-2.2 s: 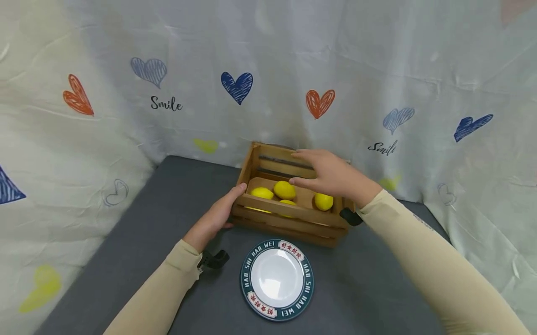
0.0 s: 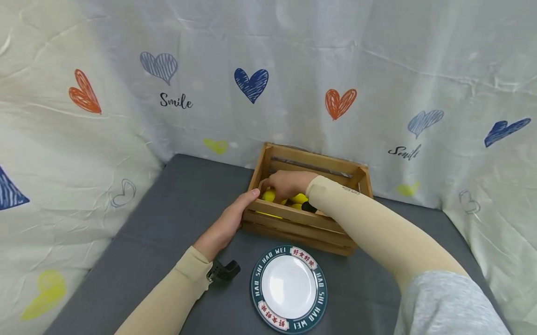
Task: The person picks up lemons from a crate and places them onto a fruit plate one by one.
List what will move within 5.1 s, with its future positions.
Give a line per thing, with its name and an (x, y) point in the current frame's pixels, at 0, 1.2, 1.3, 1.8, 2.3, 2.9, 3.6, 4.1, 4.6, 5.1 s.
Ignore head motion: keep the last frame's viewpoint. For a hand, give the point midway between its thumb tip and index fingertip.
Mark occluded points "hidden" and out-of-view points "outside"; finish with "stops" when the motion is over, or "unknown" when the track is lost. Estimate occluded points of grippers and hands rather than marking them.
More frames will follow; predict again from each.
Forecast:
yellow lemon: (270, 196) (334, 219) (336, 225) (324, 258) (307, 268) (301, 271) (308, 288) stops
right hand: (265, 197) (313, 216) (314, 222) (299, 254) (289, 264) (284, 266) (285, 254) (291, 194) (290, 183) (290, 187)

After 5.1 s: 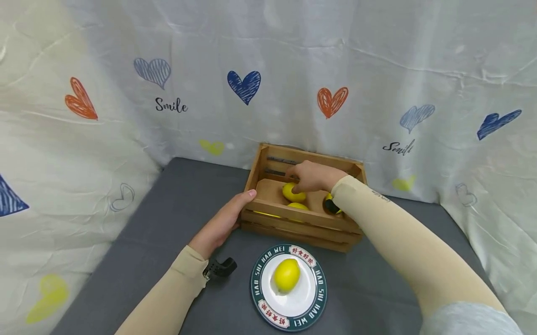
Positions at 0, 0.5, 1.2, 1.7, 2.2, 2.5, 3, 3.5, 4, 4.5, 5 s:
yellow lemon: (294, 192) (292, 192) (291, 193) (294, 188) (308, 189) (322, 193) (330, 213) (320, 239) (314, 258) (312, 265) (307, 264)
right hand: (286, 186) (283, 190) (282, 193) (286, 190) (299, 194) (313, 197) (322, 218) (314, 245) (308, 262) (306, 267) (302, 267)

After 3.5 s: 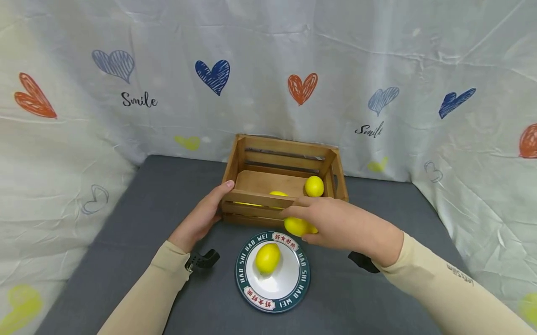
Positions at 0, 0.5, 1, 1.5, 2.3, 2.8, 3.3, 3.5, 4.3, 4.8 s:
yellow lemon: (298, 224) (294, 244) (293, 250) (289, 250) (288, 251) stops
right hand: (292, 230) (288, 248) (287, 253) (283, 254) (282, 253) (278, 216) (280, 177) (284, 177) (302, 187) (307, 192)

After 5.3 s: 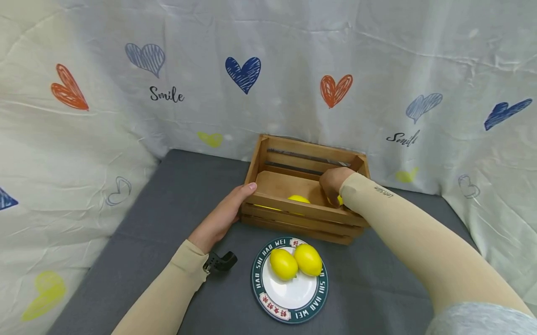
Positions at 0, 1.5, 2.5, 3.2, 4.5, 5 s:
yellow lemon: (340, 199) (324, 194) (274, 285) stops
right hand: (333, 201) (314, 200) (266, 287) (262, 295) (293, 178) (289, 190)

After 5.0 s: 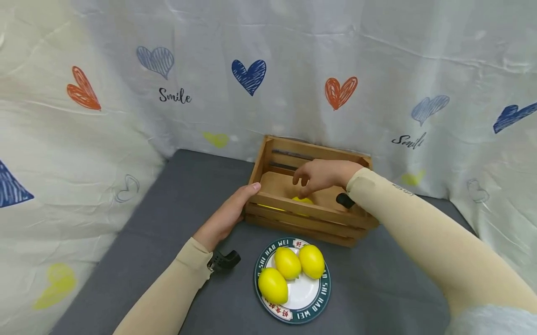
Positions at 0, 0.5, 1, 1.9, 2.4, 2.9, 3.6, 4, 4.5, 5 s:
yellow lemon: (302, 201) (298, 199) (297, 198) (322, 182) (332, 214) (313, 281) (306, 299) (306, 296) stops
right hand: (293, 191) (294, 200) (295, 200) (316, 183) (324, 218) (307, 286) (300, 304) (298, 302) (302, 296) (302, 250)

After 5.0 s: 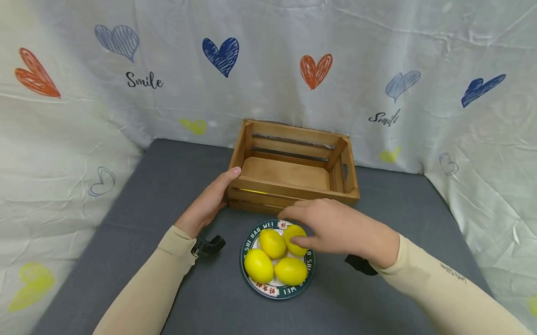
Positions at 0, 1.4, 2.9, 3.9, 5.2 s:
yellow lemon: (256, 192) (256, 192) (263, 175) (332, 208) (309, 256)
right hand: (283, 232) (250, 175) (259, 178) (323, 213) (304, 261)

